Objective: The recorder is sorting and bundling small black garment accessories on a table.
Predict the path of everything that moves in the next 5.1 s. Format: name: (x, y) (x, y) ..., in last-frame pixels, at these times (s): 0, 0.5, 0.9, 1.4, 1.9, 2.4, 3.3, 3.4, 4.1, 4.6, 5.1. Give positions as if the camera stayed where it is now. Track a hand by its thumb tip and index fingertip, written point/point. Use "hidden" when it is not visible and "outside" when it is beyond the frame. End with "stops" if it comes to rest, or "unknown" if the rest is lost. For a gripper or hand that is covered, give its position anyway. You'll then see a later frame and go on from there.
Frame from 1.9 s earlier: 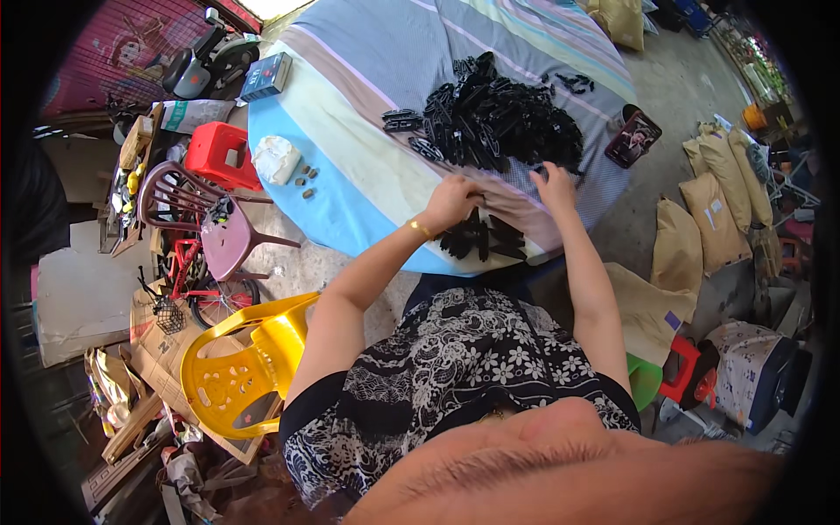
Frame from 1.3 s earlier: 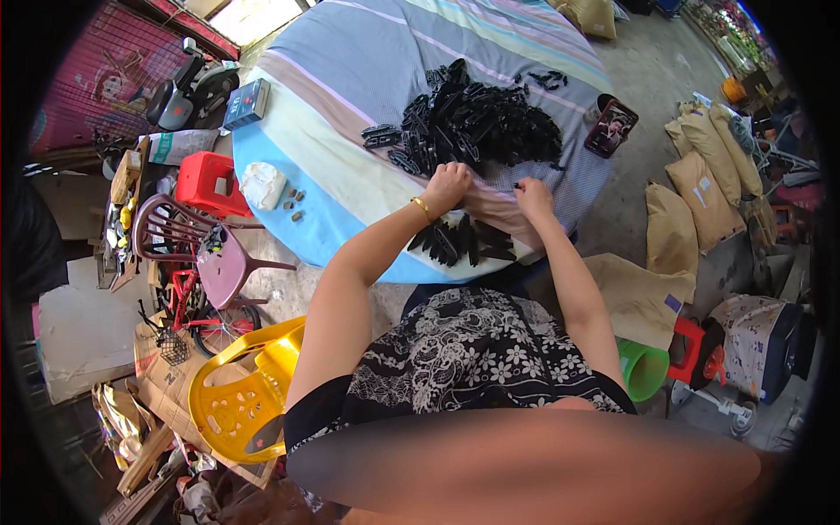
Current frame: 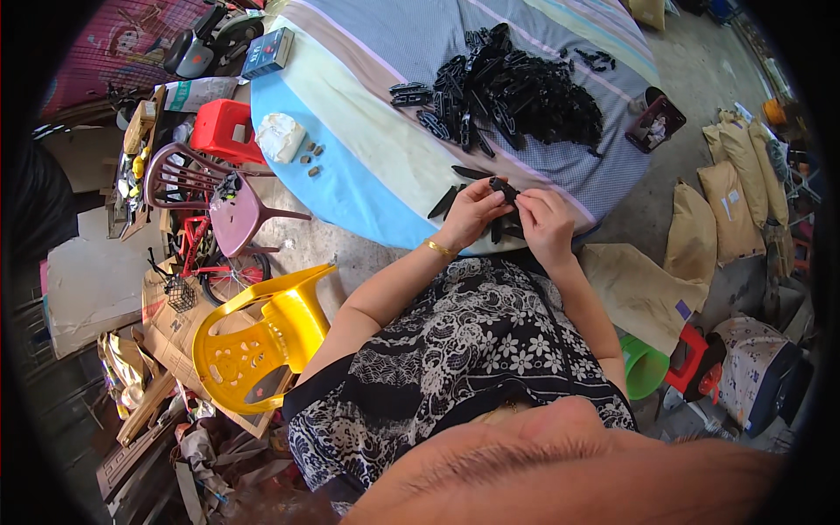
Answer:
long black plastic clip: (504, 189) (499, 199) (482, 179) hidden hidden hidden hidden hidden hidden hidden hidden
long black plastic clip: (484, 144) (484, 144) (484, 144) (499, 147) (507, 192) (504, 213) (507, 209) (499, 201) hidden hidden hidden
long black plastic clip: (465, 133) (465, 133) (465, 133) (465, 133) (465, 133) (465, 133) (465, 133) (465, 133) (479, 148) (494, 190) (490, 205)
tiny black plastic insert: (595, 154) (595, 154) (591, 149) (565, 164) (519, 196) hidden hidden hidden hidden hidden hidden
tiny black plastic insert: hidden hidden hidden hidden hidden hidden hidden hidden (585, 146) (593, 146) (514, 204)
left hand: (497, 194)/(503, 179) (501, 207)/(502, 191) (484, 186)/(477, 172) (500, 156)/(496, 150) (504, 196)/(506, 183) (502, 195)/(514, 205) (496, 224)/(504, 205) (495, 209)/(500, 193) (487, 158)/(474, 134) (501, 193)/(500, 175) (506, 211)/(506, 194)
right hand: (521, 204)/(521, 199) (502, 218)/(502, 209) (581, 155)/(587, 146) (562, 166)/(570, 161) (524, 200)/(527, 196) (524, 217)/(519, 213) (517, 212)/(518, 192) (547, 176)/(552, 162) (582, 147)/(590, 149) (586, 150)/(595, 142) (519, 196)/(519, 191)

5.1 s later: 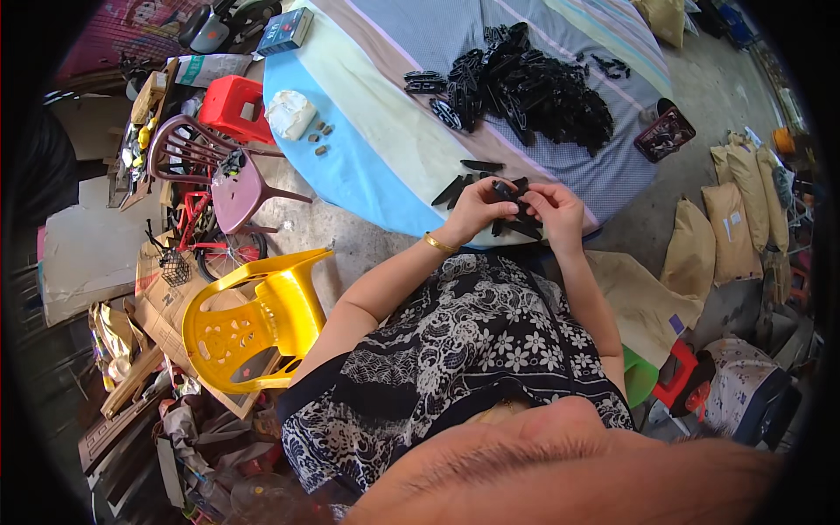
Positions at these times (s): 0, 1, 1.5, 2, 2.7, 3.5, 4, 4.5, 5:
long black plastic clip: (505, 193) (500, 224) (509, 225) (488, 197) hidden hidden hidden hidden hidden
long black plastic clip: (445, 114) (445, 114) (445, 114) (445, 114) (467, 138) (489, 180) (495, 193) (500, 196) (433, 163)
tiny black plastic insert: hidden hidden hidden hidden (553, 149) (521, 154) (510, 196) hidden hidden
left hand: (512, 207)/(514, 190) (508, 215)/(515, 222) (500, 236)/(508, 223) (485, 200)/(489, 187) (480, 144)/(473, 134) (491, 188)/(496, 172) (498, 202)/(503, 186) (495, 201)/(496, 182) (438, 171)/(432, 151)
right hand: (527, 194)/(527, 188) (514, 225)/(517, 215) (511, 237)/(510, 220) (551, 146)/(556, 136) (553, 152)/(554, 143) (521, 164)/(528, 155) (514, 200)/(518, 196) (504, 207)/(506, 191) (544, 141)/(550, 130)

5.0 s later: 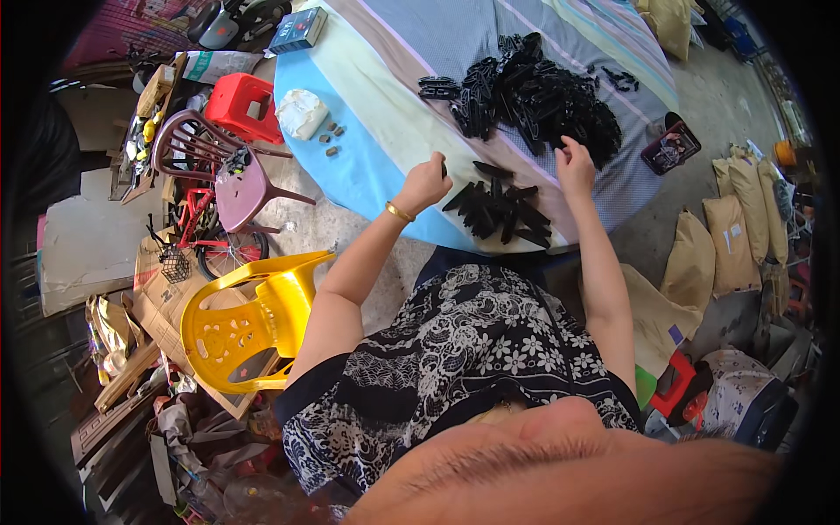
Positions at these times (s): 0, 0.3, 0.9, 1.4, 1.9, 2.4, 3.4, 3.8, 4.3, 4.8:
long black plastic clip: hidden (466, 132) (480, 158) (498, 200) (500, 206) (500, 207) hidden hidden hidden hidden
long black plastic clip: hidden hidden hidden hidden hidden hidden (492, 136) (497, 202) stops
tiny black plastic insert: hidden (556, 139) (537, 176) (513, 203) hidden hidden hidden hidden hidden hidden
tiny black plastic insert: hidden hidden hidden hidden hidden hidden (561, 169) (514, 204) hidden hidden
left hand: (446, 177)/(440, 157) (475, 143)/(456, 135) (477, 163)/(475, 150) (498, 210)/(505, 195) (501, 211)/(504, 200) (493, 211)/(498, 193) (492, 143)/(483, 134) (507, 215)/(508, 202) (502, 213)/(506, 199) (495, 207)/(503, 190)
right hand: (551, 151)/(557, 140) (552, 140)/(556, 138) (540, 185)/(545, 182) (521, 210)/(519, 205) (521, 224)/(514, 213) (507, 216)/(507, 200) (564, 175)/(567, 170) (521, 209)/(519, 204) (516, 214)/(516, 202) (529, 198)/(535, 180)

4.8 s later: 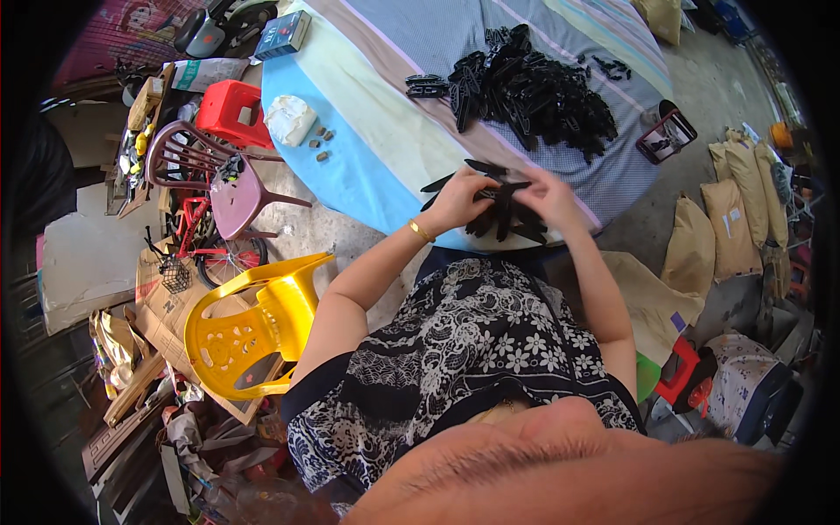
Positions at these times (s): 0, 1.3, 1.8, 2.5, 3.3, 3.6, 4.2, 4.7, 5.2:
small bunch of black plastic clips: (501, 214) (501, 214) (501, 214) (501, 214) (501, 214) (501, 214) (501, 214) (501, 214) (487, 202)
long black plastic clip: hidden (503, 180) (500, 208) (515, 208) hidden hidden hidden hidden hidden
long black plastic clip: hidden hidden hidden hidden (523, 128) (529, 164) (511, 186) (514, 195) (424, 160)
left hand: (489, 203)/(496, 186) (506, 193)/(507, 177) (498, 190)/(506, 198) (499, 218)/(510, 200) (518, 146)/(523, 142) (522, 155)/(526, 152) (507, 196)/(514, 176) (512, 202)/(515, 180) (429, 166)/(419, 142)
right hand: (523, 192)/(529, 173) (521, 190)/(524, 184) (518, 214)/(515, 201) (515, 217)/(518, 200) (575, 166)/(581, 164) (548, 176)/(557, 171) (529, 202)/(532, 196) (522, 204)/(525, 193) (496, 191)/(502, 162)

